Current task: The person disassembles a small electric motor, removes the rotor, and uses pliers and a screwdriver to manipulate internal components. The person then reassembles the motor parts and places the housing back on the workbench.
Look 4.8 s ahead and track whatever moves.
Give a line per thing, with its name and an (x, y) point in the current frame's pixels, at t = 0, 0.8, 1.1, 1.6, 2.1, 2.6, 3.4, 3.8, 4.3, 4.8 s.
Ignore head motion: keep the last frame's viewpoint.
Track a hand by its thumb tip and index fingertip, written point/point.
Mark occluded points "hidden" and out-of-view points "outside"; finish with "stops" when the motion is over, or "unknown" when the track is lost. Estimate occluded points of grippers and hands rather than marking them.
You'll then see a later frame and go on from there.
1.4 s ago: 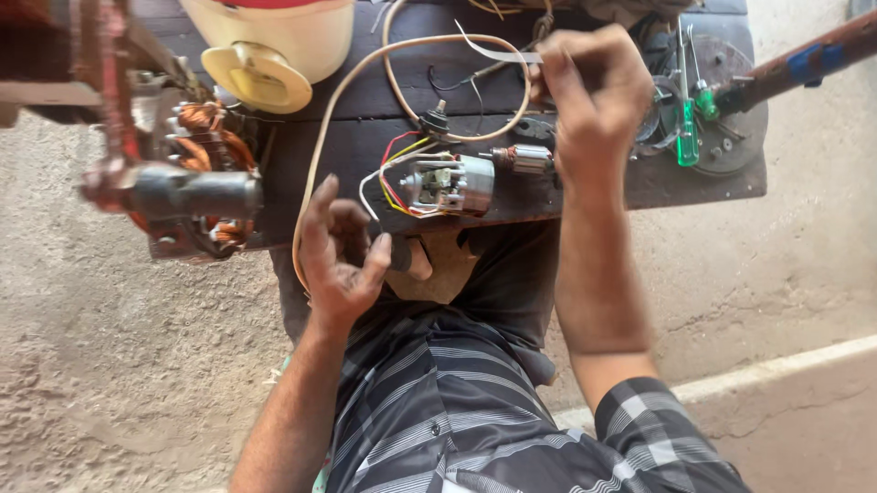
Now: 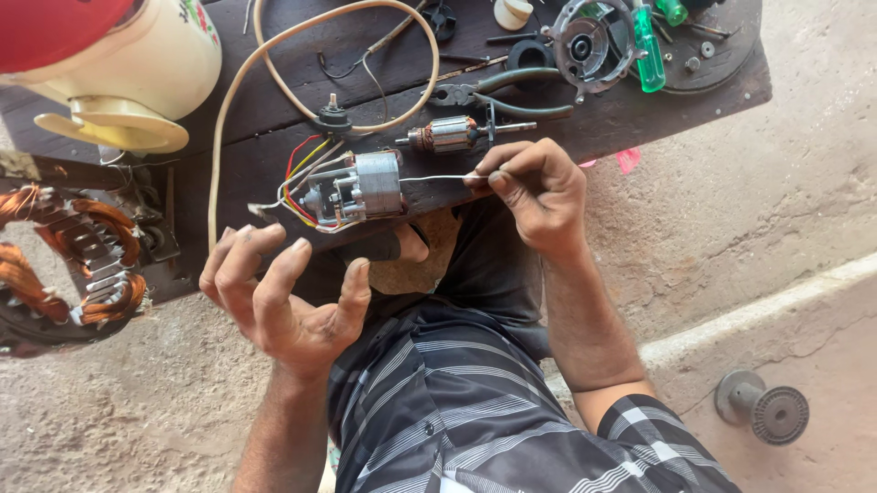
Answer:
small silver electric motor with wires: (359, 188) (356, 183) (356, 173) (359, 170) (352, 177) (349, 176) (356, 183) (363, 178) (360, 185) (347, 194)
thin white insulation strip: (441, 178) (423, 170) (426, 163) (405, 163) hidden hidden hidden hidden hidden hidden
left hand: (363, 258)/(305, 245) (378, 222)/(329, 156) (366, 212)/(317, 148) (357, 207)/(322, 146) (338, 220)/(324, 167) (337, 226)/(326, 176) (338, 230)/(342, 184) (350, 224)/(350, 179) (363, 237)/(331, 156) (349, 233)/(321, 167)
right hand: (498, 174)/(510, 172) (463, 164)/(472, 161) (467, 162)/(475, 162) (430, 176)/(417, 154) (409, 173)/(392, 158) (406, 174)/(389, 160) (436, 184)/(373, 159) (418, 184)/(385, 156) (418, 189)/(374, 165) (405, 196)/(366, 173)

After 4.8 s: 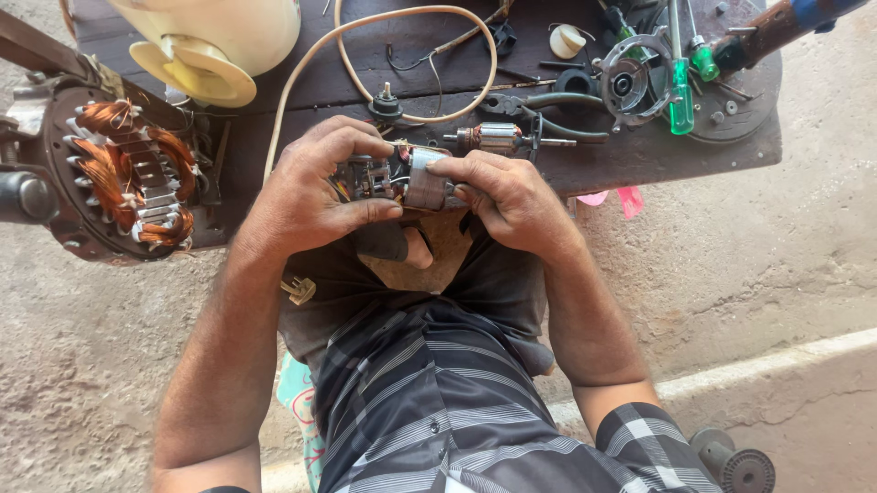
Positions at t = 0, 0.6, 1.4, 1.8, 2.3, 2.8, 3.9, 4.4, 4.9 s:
small silver electric motor with wires: (404, 179) (415, 172) stops
left hand: (404, 214)/(392, 148) (413, 204)/(407, 139) (421, 205)/(407, 151) (413, 203)/(386, 163) (414, 204)/(384, 170) (385, 196)/(376, 174) (409, 191)/(380, 174) stops
right hand: (458, 191)/(429, 162) (473, 184)/(451, 148) (482, 187)/(456, 158) (474, 189)/(452, 157) (465, 190)/(449, 163) (476, 195)/(445, 169) (479, 199)/(443, 171) (478, 198)/(443, 173) (473, 195)/(443, 172)

